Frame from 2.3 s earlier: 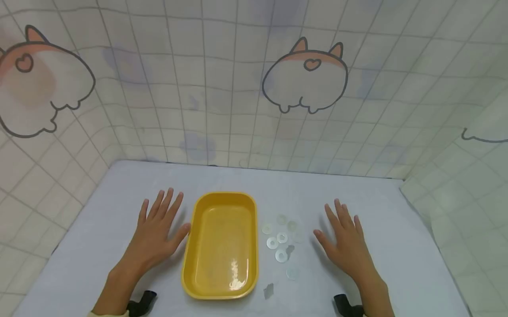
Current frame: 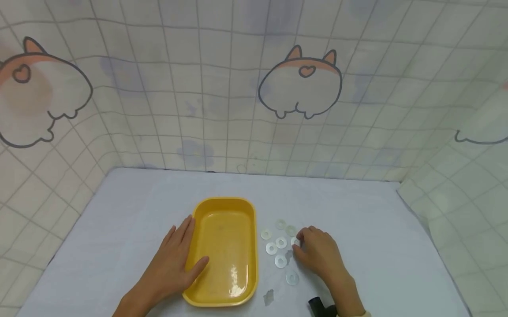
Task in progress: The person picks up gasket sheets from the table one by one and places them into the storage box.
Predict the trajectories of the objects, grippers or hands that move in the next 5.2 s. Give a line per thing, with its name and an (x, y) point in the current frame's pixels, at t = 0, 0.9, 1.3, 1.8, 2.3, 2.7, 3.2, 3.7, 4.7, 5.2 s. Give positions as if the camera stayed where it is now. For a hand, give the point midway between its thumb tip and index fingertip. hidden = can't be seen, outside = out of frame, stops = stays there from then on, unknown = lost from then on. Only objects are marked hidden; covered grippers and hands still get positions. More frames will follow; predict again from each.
silver metal washer: (295, 242) (295, 243) (296, 243) (296, 243) (297, 243) (294, 240) (288, 234) (285, 233) (275, 234) (272, 230)
right hand: (294, 241) (294, 242) (294, 242) (295, 242) (294, 241) (291, 238) (285, 234) (282, 232) (272, 233) (269, 230)

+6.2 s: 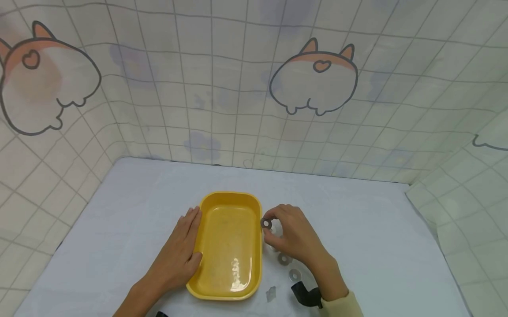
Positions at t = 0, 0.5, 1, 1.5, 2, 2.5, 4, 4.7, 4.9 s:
silver metal washer: (266, 224) (260, 221) (255, 216) (249, 215) (243, 213) (241, 208) (227, 225) stops
right hand: (264, 223) (258, 221) (253, 216) (248, 215) (242, 214) (240, 208) (247, 211) (265, 221) (268, 224)

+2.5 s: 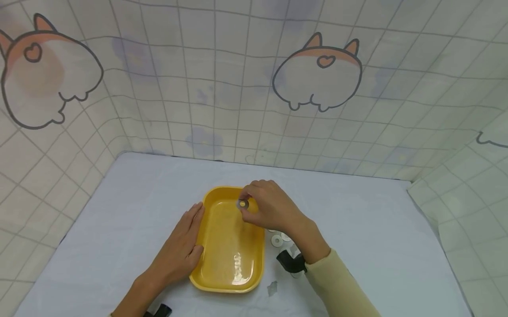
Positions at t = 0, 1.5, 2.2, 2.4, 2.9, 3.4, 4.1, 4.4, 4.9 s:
silver metal washer: (243, 204) (229, 221) stops
right hand: (242, 205) (249, 207) (267, 218) (270, 220) (281, 229) (290, 249) (294, 266) stops

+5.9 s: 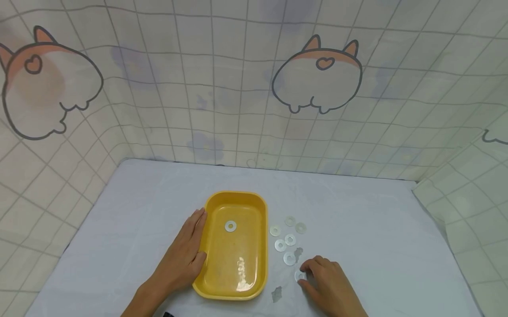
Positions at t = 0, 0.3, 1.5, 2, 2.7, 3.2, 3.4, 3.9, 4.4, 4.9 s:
silver metal washer: (300, 276) (300, 276) (300, 275) (300, 277) (301, 276) (299, 271) (298, 268) (294, 263) (290, 257) (286, 250)
right hand: (297, 274) (298, 275) (298, 275) (297, 274) (296, 273) (297, 267) (296, 265) (293, 259) (289, 254) (284, 248)

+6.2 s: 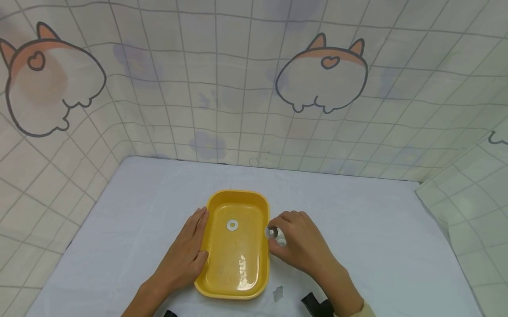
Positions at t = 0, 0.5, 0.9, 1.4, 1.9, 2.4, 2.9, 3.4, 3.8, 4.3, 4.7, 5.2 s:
silver metal washer: (271, 232) (264, 227) (261, 221) (257, 220) (255, 218) (253, 218) (253, 214) (248, 209) (251, 206) (251, 215) stops
right hand: (269, 231) (263, 226) (259, 221) (256, 219) (253, 218) (253, 218) (252, 213) (248, 209) (250, 206) (260, 213) (272, 219) (281, 230)

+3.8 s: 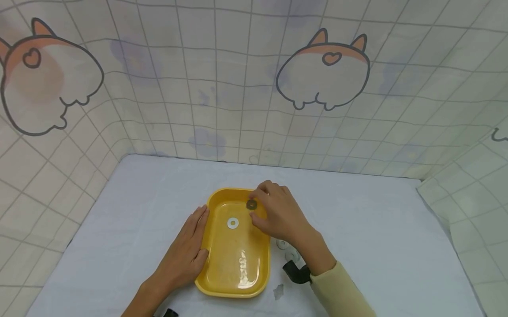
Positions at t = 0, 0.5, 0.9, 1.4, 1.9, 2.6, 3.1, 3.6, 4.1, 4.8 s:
right hand: (250, 205) (261, 212) (273, 218) (282, 229) (288, 243) (292, 254) stops

